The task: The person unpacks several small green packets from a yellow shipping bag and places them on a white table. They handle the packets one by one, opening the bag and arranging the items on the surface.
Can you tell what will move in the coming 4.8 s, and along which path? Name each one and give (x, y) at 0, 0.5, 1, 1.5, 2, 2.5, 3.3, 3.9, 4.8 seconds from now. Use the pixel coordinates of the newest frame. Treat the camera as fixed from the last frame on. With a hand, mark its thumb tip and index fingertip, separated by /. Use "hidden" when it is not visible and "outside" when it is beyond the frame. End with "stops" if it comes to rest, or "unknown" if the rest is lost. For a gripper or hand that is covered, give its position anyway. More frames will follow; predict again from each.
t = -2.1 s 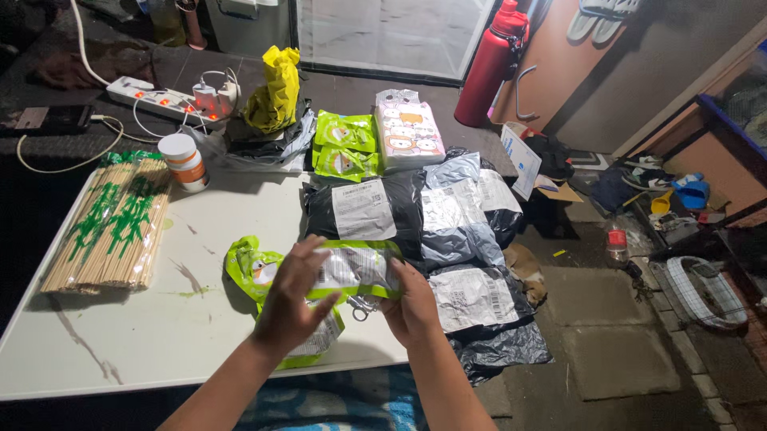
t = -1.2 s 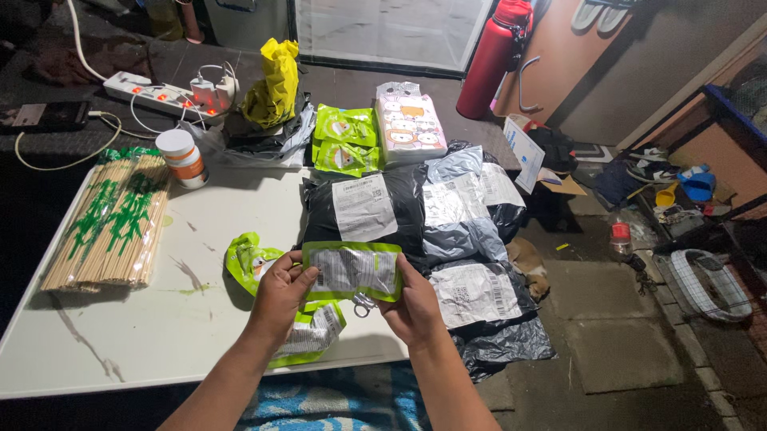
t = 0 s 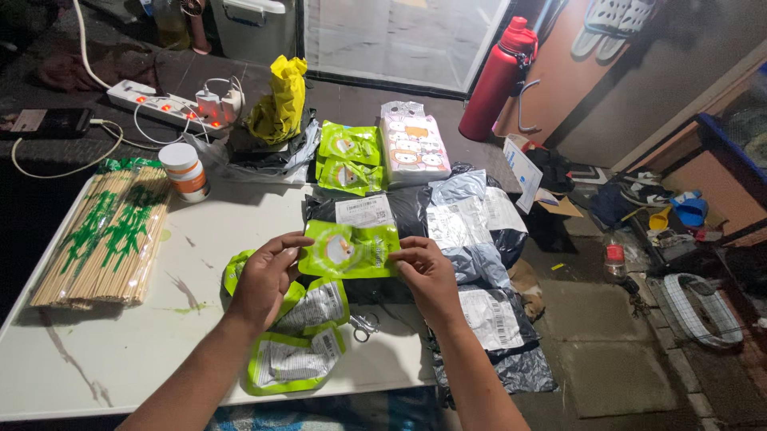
green snack packet: (349, 250) (348, 231) (351, 148) stops
green snack packet: (241, 274) (241, 274) (241, 274) (241, 274) (241, 274) (241, 274) (241, 274) (266, 293) (341, 287)
left hand: (296, 251)/(311, 240) (307, 244)/(307, 224) (315, 145)/(322, 132) (324, 162)/(326, 146) (331, 167)/(329, 145) (299, 246)/(299, 224) (286, 323)/(275, 277) (267, 314)/(266, 259) (316, 278)/(332, 265)
right hand: (399, 265)/(392, 258) (394, 243)/(396, 226) (386, 149)/(387, 140) (386, 160)/(379, 157) (388, 161)/(384, 149) (367, 267)/(369, 252) (343, 323)/(348, 301) (368, 295)/(370, 276) (370, 287)/(376, 266)

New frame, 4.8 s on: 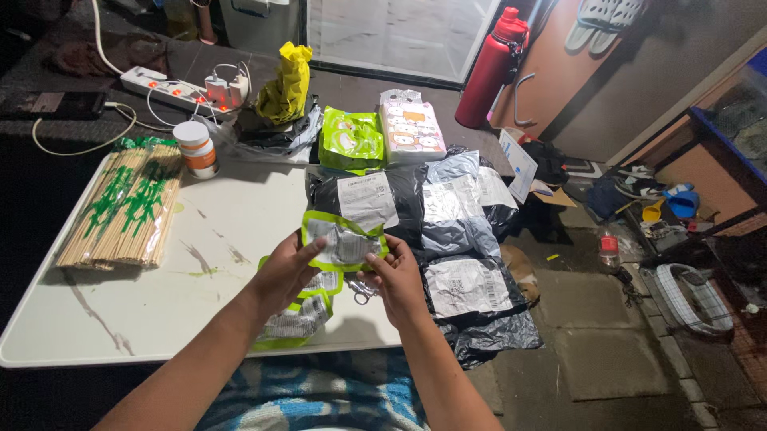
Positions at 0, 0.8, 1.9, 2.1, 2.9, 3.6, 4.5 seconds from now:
green snack packet: (343, 243) (346, 253) (343, 266) (340, 263) (346, 269) (334, 265) (340, 265)
left hand: (320, 241)/(334, 233) (326, 247)/(339, 240) (325, 245)/(332, 246) (317, 241)/(328, 243) (319, 253)/(331, 254) (305, 245)/(321, 246) (313, 250)/(326, 254)
right hand: (368, 254)/(374, 238) (390, 238)/(382, 248) (382, 247)/(376, 254) (380, 246)/(376, 243) (386, 245)/(384, 251) (369, 259)/(363, 246) (385, 240)/(372, 245)

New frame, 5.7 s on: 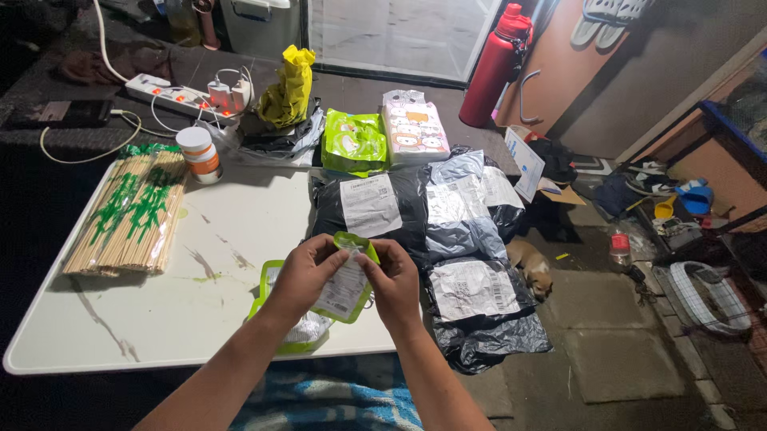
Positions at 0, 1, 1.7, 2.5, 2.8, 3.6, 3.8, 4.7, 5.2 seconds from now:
green snack packet: (346, 279) (349, 277) (340, 290) (322, 270) (344, 258) (344, 271) (342, 272) (336, 271) (338, 265)
left hand: (345, 253)/(347, 254) (336, 253)/(342, 252) (324, 251)/(334, 253) (286, 231)/(289, 232) (296, 236)/(311, 237) (314, 248)/(324, 255) (312, 245)/(326, 251) (296, 243)/(314, 246) (296, 240)/(315, 243)
right hand: (361, 259)/(362, 250) (381, 246)/(369, 254) (377, 246)/(363, 254) (330, 306)/(328, 268) (372, 266)/(354, 259) (378, 254)/(365, 255) (379, 252)/(366, 255) (381, 250)/(365, 252) (388, 249)/(371, 250)

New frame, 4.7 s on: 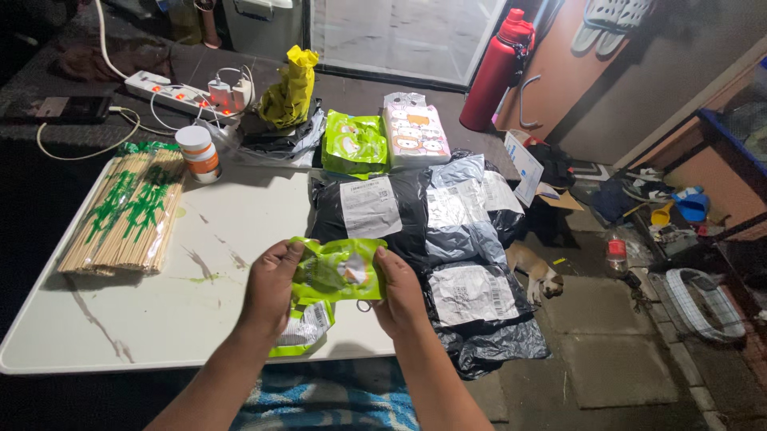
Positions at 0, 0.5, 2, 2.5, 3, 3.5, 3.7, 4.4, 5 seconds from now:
green snack packet: (338, 271) (341, 264) (359, 266) (352, 259) (344, 264) (343, 263) (334, 260) (334, 257) (356, 150)
left hand: (299, 241)/(317, 245) (299, 238)/(317, 242) (346, 278)/(343, 245) (322, 264)/(324, 245) (319, 258)/(320, 247) (310, 259)/(310, 246) (297, 253)/(295, 242) (299, 246)/(302, 240) (323, 149)/(318, 140)
right hand: (384, 250)/(368, 252) (391, 249)/(373, 250) (383, 247)/(378, 233) (397, 246)/(387, 241) (384, 262)/(373, 261) (386, 259)/(381, 259) (378, 262)/(372, 261) (381, 255)/(368, 256) (394, 155)/(401, 145)

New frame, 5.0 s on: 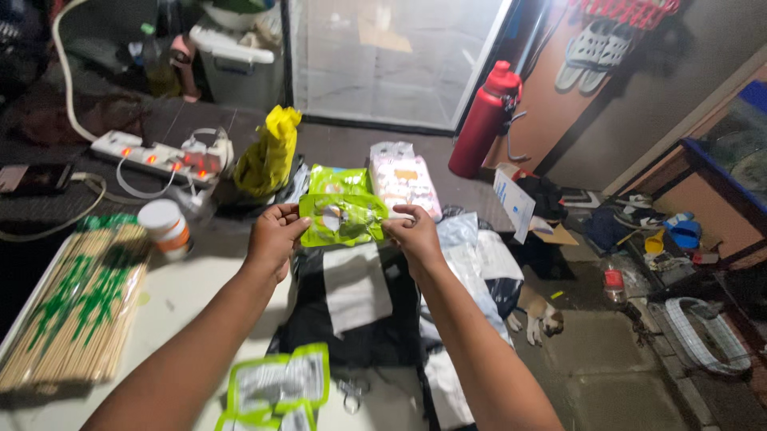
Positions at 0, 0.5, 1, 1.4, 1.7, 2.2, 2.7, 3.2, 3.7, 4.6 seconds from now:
green snack packet: (343, 219) (347, 194) (345, 200) (344, 198) (344, 199) stops
green snack packet: (280, 380) (280, 380) (280, 380) (280, 380) (280, 380) (280, 380) (280, 380) (299, 352) (337, 357) (336, 352)
left hand: (307, 220)/(302, 209) (317, 195)/(315, 185) (321, 207)/(316, 185) (320, 209)/(314, 189) (322, 212)/(312, 193) (313, 248)/(297, 213) (270, 380)/(262, 343) (272, 339)/(277, 341) (309, 339)/(316, 344) (309, 381)/(313, 355)
right hand: (385, 223)/(392, 210) (385, 202)/(392, 192) (376, 215)/(382, 202) (373, 221)/(371, 206) (375, 221)/(378, 205) (382, 232)/(385, 219) (348, 383)/(348, 358) (350, 374)/(348, 350) (372, 350)/(361, 348) (393, 342)/(368, 333)

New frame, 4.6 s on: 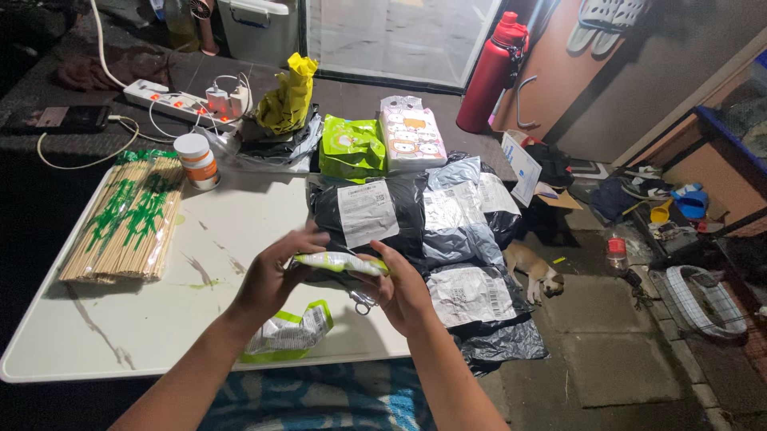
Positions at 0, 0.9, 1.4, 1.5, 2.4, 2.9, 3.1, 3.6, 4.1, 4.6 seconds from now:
green snack packet: (342, 263) (342, 275) (345, 258) (337, 267) (348, 278) (345, 287) (343, 296) (346, 280) stops
left hand: (318, 267)/(322, 248) (310, 249)/(328, 253) (329, 251)/(342, 248) (329, 253)/(338, 250) (334, 268)/(334, 279) (337, 278)/(330, 287) (335, 280)/(332, 286) (312, 260)/(324, 264) (311, 255)/(325, 261) (307, 255)/(321, 259)
right hand: (390, 250)/(369, 246) (381, 262)/(363, 263) (370, 270)/(358, 261) (368, 273)/(355, 267) (368, 268)/(361, 272) (382, 262)/(371, 260) (380, 265)/(366, 262) (384, 262)/(373, 264) (390, 258)/(375, 263) (395, 260)/(382, 264)

